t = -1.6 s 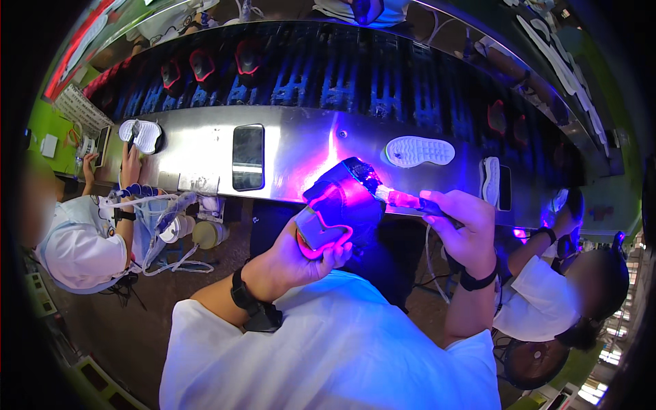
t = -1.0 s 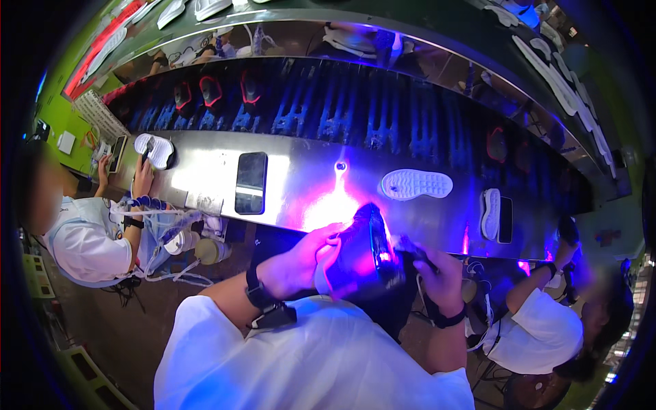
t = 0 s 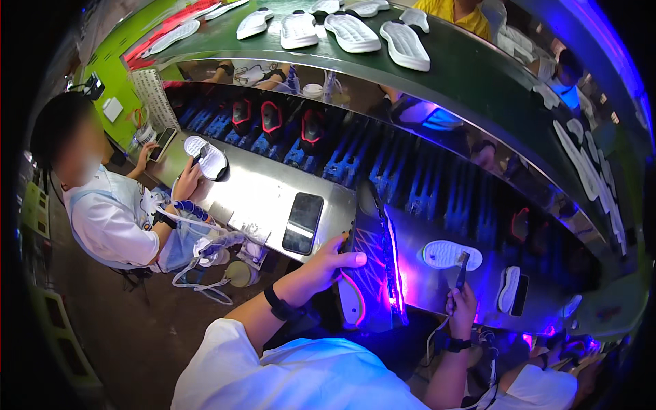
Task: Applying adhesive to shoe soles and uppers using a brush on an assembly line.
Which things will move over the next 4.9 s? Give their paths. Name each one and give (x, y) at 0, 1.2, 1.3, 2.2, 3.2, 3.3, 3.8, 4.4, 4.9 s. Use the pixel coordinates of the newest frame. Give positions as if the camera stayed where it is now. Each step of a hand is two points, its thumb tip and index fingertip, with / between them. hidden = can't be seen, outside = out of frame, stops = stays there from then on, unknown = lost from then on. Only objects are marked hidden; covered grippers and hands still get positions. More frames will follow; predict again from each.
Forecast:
black shoe upper with red trim: (369, 261) (358, 143) stops
left hand: (363, 258)/(373, 237) (395, 196)/(391, 191) (398, 231)/(385, 237) (383, 247)/(371, 258) (392, 251)/(380, 262) (392, 251)/(380, 261) (396, 253)/(384, 262) (400, 254)/(388, 264) (401, 255)/(390, 264)
right hand: (454, 289)/(456, 278) (450, 298)/(454, 288) (452, 297)/(456, 287) (445, 292)/(452, 282) (452, 293)/(459, 283) (453, 293)/(459, 282) (456, 294)/(461, 284) (459, 295)/(465, 285) (462, 295)/(467, 287)

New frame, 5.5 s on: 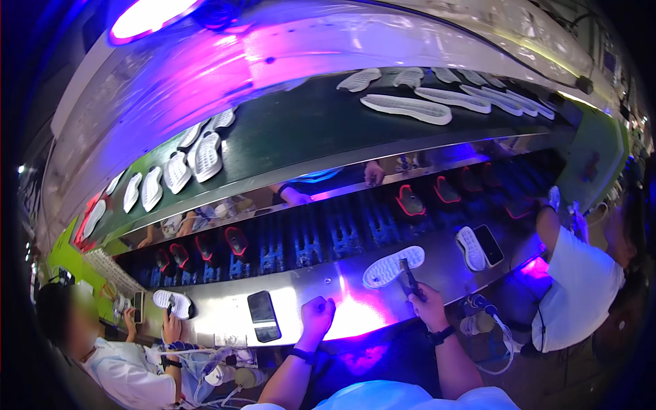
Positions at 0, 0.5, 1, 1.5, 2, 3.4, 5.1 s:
black adhesive brush with hose: (411, 279) (414, 277) (418, 274) (422, 274) (423, 273) (428, 274) (419, 270)
left hand: (330, 299)/(328, 310) (336, 299)/(332, 307) (341, 296)/(337, 306) (346, 296)/(342, 302) (348, 294)/(344, 304) (356, 298)/(354, 308) (435, 340)/(436, 332)
right hand: (410, 297)/(409, 286) (414, 295)/(413, 284) (417, 292)/(416, 281) (421, 291)/(420, 280) (424, 290)/(423, 278) (428, 289)/(427, 278) (416, 286)/(419, 271)

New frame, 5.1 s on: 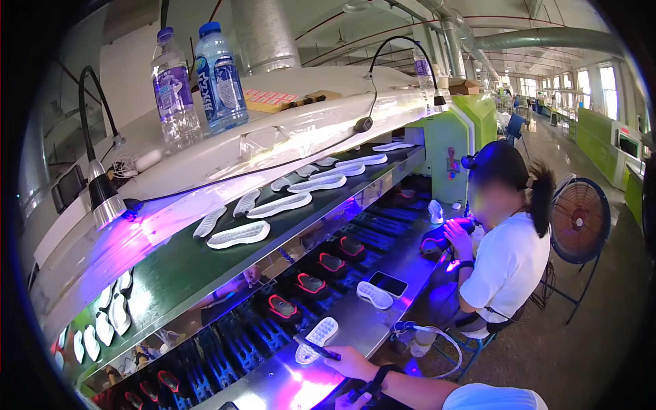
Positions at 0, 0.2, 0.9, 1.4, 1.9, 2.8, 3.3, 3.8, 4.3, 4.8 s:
left hand: (367, 393)/(366, 387) (372, 399)/(370, 389) (376, 399)/(375, 396) (375, 399)/(375, 395) (377, 397)/(376, 390) (378, 396)/(378, 390) (380, 399)/(380, 390) (384, 403)/(383, 392) (386, 401)/(384, 391) (384, 398)/(381, 387)

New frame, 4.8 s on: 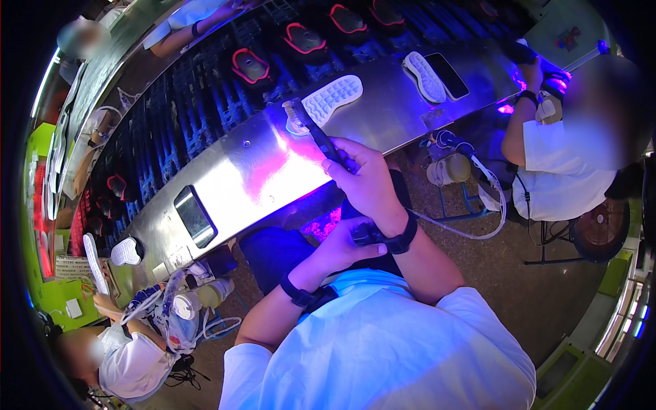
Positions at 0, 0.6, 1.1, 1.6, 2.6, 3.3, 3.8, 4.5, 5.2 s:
black shoe upper with red trim: (304, 41) (304, 41) (304, 41) (304, 41) (294, 44) (279, 140) (278, 193) (251, 208) (279, 224)
black adhesive brush with hose: (318, 134) (318, 140) (315, 146) (335, 139) (352, 117) (340, 95) (377, 88) (378, 154) (326, 159)
left hand: (385, 251)/(386, 226) (385, 251)/(386, 230) (385, 251)/(387, 226) (365, 239)/(370, 215) (283, 58)/(271, 64) (249, 213)/(251, 186) (288, 192)/(292, 164) (303, 201)/(254, 163) (322, 250)/(309, 236)
right hand: (324, 166)/(322, 145) (324, 164)/(326, 141) (321, 171)/(321, 148) (339, 162)/(339, 143) (354, 136)/(351, 125) (350, 107)/(350, 88) (379, 105)/(377, 97) (384, 170)/(380, 149) (333, 169)/(328, 155)

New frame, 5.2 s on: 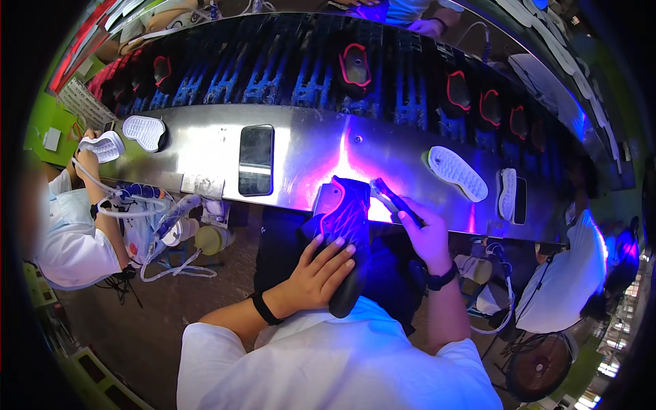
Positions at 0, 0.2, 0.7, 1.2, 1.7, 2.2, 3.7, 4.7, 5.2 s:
black shoe upper with red trim: (343, 238) (346, 238) (346, 239) (359, 241) (384, 243) (413, 239) (420, 159) (465, 219) (450, 214)
black adhesive brush with hose: (398, 203) (397, 215) (395, 252) (404, 253) (419, 263) (434, 276) (455, 202) (460, 209) (454, 265)
left hand: (344, 280)/(348, 262) (344, 279)/(354, 261) (344, 280)/(356, 258) (359, 279)/(369, 250) (384, 283)/(391, 237) (404, 258)/(415, 214) (387, 203)/(401, 136) (430, 233)/(419, 199) (425, 221)/(413, 194)
right hand: (399, 216)/(401, 201) (400, 229)/(401, 213) (396, 267)/(397, 249) (405, 269)/(405, 248) (418, 280)/(417, 259) (431, 292)/(432, 272) (448, 223)/(449, 205) (460, 226)/(464, 207) (454, 280)/(454, 260)

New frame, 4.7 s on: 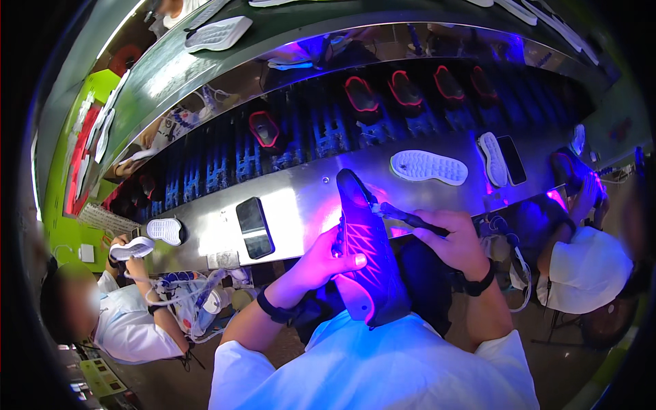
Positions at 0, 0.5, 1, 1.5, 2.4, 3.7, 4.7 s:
black shoe upper with red trim: (367, 251) (363, 248) (361, 247) (373, 239) (363, 243) (347, 196) (294, 125)
black adhesive brush with hose: (408, 218) (428, 272) (441, 271) (455, 256) (420, 214) (421, 238) (450, 204)
left hand: (366, 261)/(365, 225) (361, 251)/(359, 221) (358, 243)/(348, 211) (360, 220)/(365, 214) (328, 235)/(366, 248) (344, 197)/(326, 164) (387, 88)/(375, 74)
right hand: (415, 235)/(412, 215) (432, 286)/(426, 267) (448, 286)/(441, 266) (459, 270)/(456, 249) (442, 224)/(425, 201) (424, 251)/(420, 231) (448, 218)/(450, 206)

